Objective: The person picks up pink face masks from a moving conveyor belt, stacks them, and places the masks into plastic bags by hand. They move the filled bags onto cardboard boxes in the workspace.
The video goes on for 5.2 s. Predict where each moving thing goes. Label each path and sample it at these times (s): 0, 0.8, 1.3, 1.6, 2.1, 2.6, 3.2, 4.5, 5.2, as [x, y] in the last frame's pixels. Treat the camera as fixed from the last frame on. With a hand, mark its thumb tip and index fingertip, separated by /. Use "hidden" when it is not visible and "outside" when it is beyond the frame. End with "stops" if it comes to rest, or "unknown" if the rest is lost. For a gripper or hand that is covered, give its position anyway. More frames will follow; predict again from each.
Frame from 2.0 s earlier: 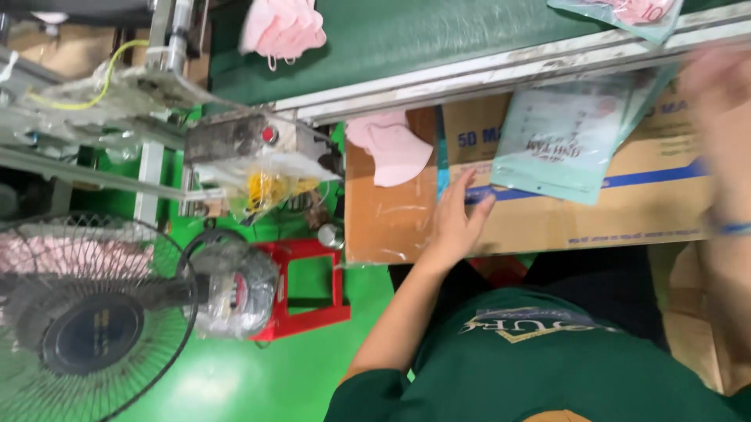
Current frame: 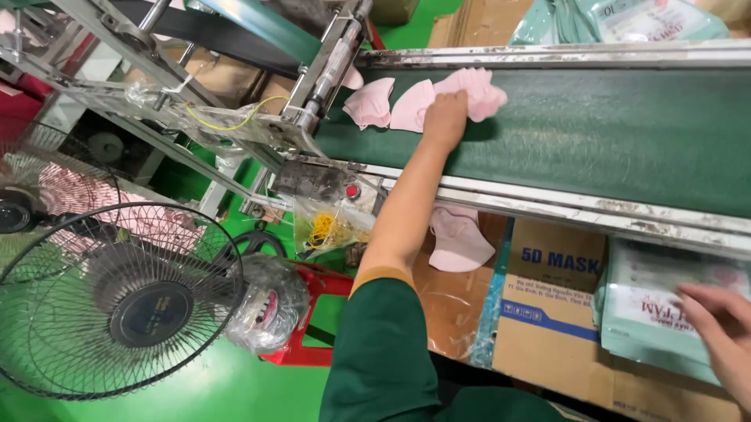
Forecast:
stack of pink face masks: [469, 94] [540, 347] [520, 363] [525, 338] [529, 319] [524, 381] outside [590, 328] outside
teal and clear plastic mask bag: [675, 305] [675, 305] [675, 305] [675, 305] [675, 305] [675, 305] [684, 331] [682, 375] outside
left hand: [462, 113]/[462, 99] [515, 354]/[513, 309] [510, 352]/[506, 310] [519, 358]/[513, 309] [514, 339]/[504, 295] [496, 346]/[502, 327] [588, 420]/[606, 414] [565, 332]/[567, 313] [581, 400]/[583, 382]
right hand: [677, 298]/[673, 290] [550, 382]/[550, 318] [536, 368]/[526, 320] [529, 357]/[528, 308] [529, 345]/[523, 314] [650, 386]/[641, 358] [663, 357]/[667, 347] [584, 355]/[591, 317] [606, 398]/[594, 362]

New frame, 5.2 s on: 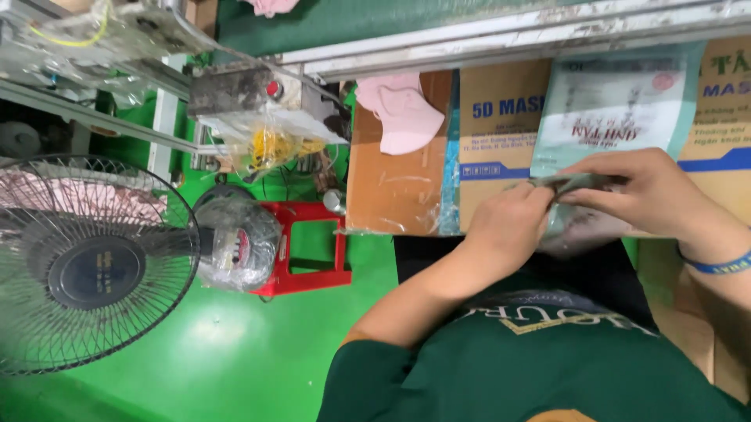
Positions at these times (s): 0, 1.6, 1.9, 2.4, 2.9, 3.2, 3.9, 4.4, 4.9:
stack of pink face masks: [583, 229] hidden outside stops
stack of pink face masks: [272, 6] outside outside [534, 130] [494, 177] [494, 183] [536, 185] [568, 223] [583, 220]
teal and clear plastic mask bag: [582, 217] outside stops
teal and clear plastic mask bag: [616, 111] [616, 111] [616, 111] [616, 111] [616, 111] [616, 111] [616, 111] [621, 98] [634, 114]
left hand: [552, 213]/[553, 197] outside outside [526, 176]/[518, 104] [491, 199]/[471, 149] [493, 215]/[475, 154] [508, 236]/[490, 158] [533, 217]/[564, 161] [550, 207]/[569, 192]
right hand: [575, 202]/[562, 173] [644, 46]/[651, 22] [524, 87]/[548, 8] [555, 160]/[561, 144] [502, 202]/[497, 167] [515, 206]/[505, 166] [532, 218]/[521, 194] [608, 164]/[620, 160] [614, 133]/[595, 125]

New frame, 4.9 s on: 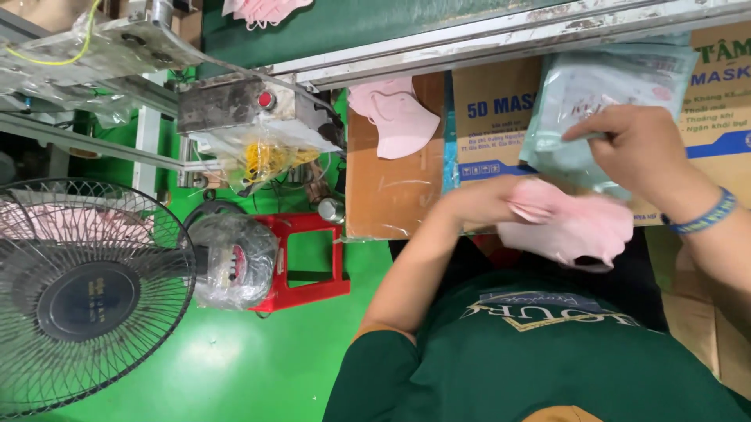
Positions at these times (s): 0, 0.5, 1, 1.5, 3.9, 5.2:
stack of pink face masks: [569, 223] [532, 151] [595, 196] [575, 225] outside outside
stack of pink face masks: [265, 11] [265, 11] [265, 11] [265, 11] outside [506, 169]
teal and clear plastic mask bag: [610, 117] [595, 102] [581, 204] [587, 215] [629, 9] [629, 9]
left hand: [536, 212]/[554, 195] [524, 162]/[532, 143] [560, 202]/[574, 206] [571, 212]/[571, 170] outside [501, 206]/[487, 153]
right hand: [593, 138]/[573, 130] [548, 167]/[552, 124] [555, 224]/[553, 175] [583, 197]/[576, 191] [670, 108]/[660, 116] [513, 196]/[503, 155]

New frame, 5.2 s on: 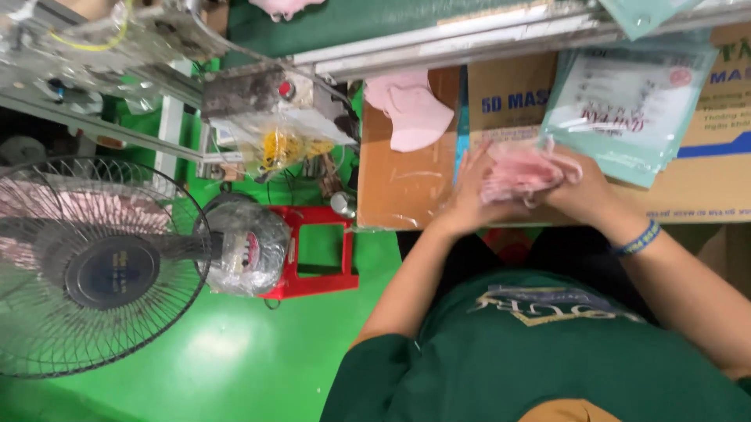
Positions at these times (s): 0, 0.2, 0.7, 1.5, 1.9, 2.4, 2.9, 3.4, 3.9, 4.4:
stack of pink face masks: [526, 173] [513, 172] [533, 197] [573, 190] [572, 196] [537, 201] [562, 189] [530, 216] [589, 241] [539, 186]
teal and clear plastic mask bag: [624, 111] [624, 111] [624, 111] [624, 111] [624, 111] [624, 111] [624, 111] [633, 120] [633, 115] [670, 119]
left hand: [518, 211]/[506, 158] [503, 204]/[502, 181] [522, 222]/[511, 169] [555, 207]/[554, 192] [543, 218]/[544, 207] [527, 204]/[513, 133] [527, 215]/[519, 164] [512, 210]/[524, 168] [582, 237]/[597, 208] [528, 178]/[542, 153]
right hand: [530, 202]/[523, 160] [551, 212]/[538, 151] [540, 215]/[536, 176] [591, 178]/[565, 169] [606, 168]/[579, 162] [548, 215]/[537, 183] [560, 208]/[549, 181] [608, 181]/[612, 167] [602, 153]/[600, 134] [576, 163]/[576, 131]

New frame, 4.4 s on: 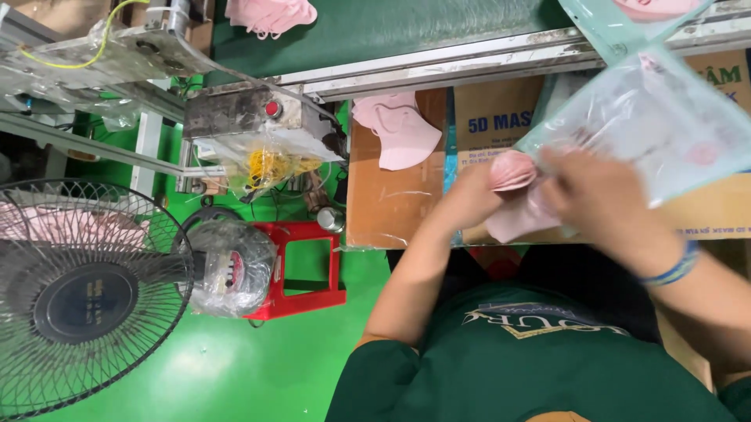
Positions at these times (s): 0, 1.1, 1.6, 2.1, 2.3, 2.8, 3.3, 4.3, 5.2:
stack of pink face masks: [520, 197] [566, 238] [615, 71] outside outside outside hidden hidden hidden
stack of pink face masks: [270, 14] [270, 14] [270, 14] outside outside [600, 138] [512, 195] [498, 189] [526, 192]
teal and clear plastic mask bag: [640, 131] [563, 227] [599, 60] outside outside outside hidden hidden hidden
left hand: [507, 191]/[520, 166] [543, 219]/[547, 210] [537, 65]/[537, 40] [366, 9]/outside outside [519, 161]/[488, 81] [508, 236]/[486, 154] [476, 213]/[469, 181] [503, 207]/[495, 169]
right hand: [552, 177]/[551, 146] [587, 211]/[573, 198] unknown

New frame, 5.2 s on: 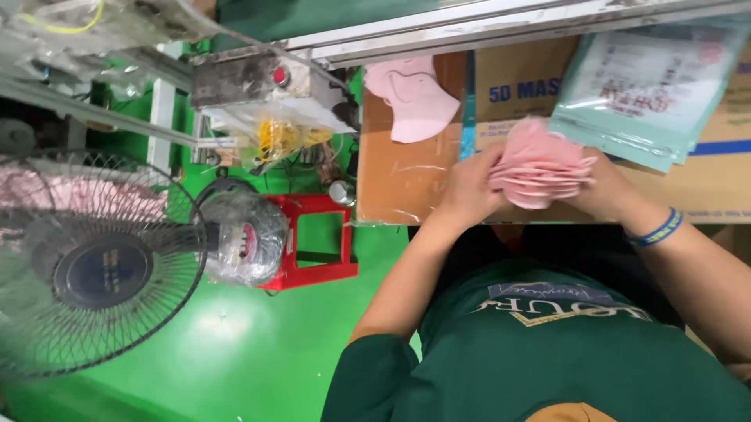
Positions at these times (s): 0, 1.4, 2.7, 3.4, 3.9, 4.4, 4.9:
stack of pink face masks: [540, 168] [547, 168] [583, 237] [594, 237] outside stops
stack of pink face masks: outside outside outside outside outside outside [570, 15]
teal and clear plastic mask bag: [643, 91] [637, 118] [585, 225] [604, 226] outside stops
left hand: [516, 184]/[509, 143] [532, 174]/[544, 158] [551, 213]/[554, 188] [532, 230]/[542, 219] outside outside [566, 57]/outside
right hand: [540, 190]/[534, 167] [617, 135]/[598, 122] [604, 200]/[578, 185] [626, 216]/[615, 198] unknown

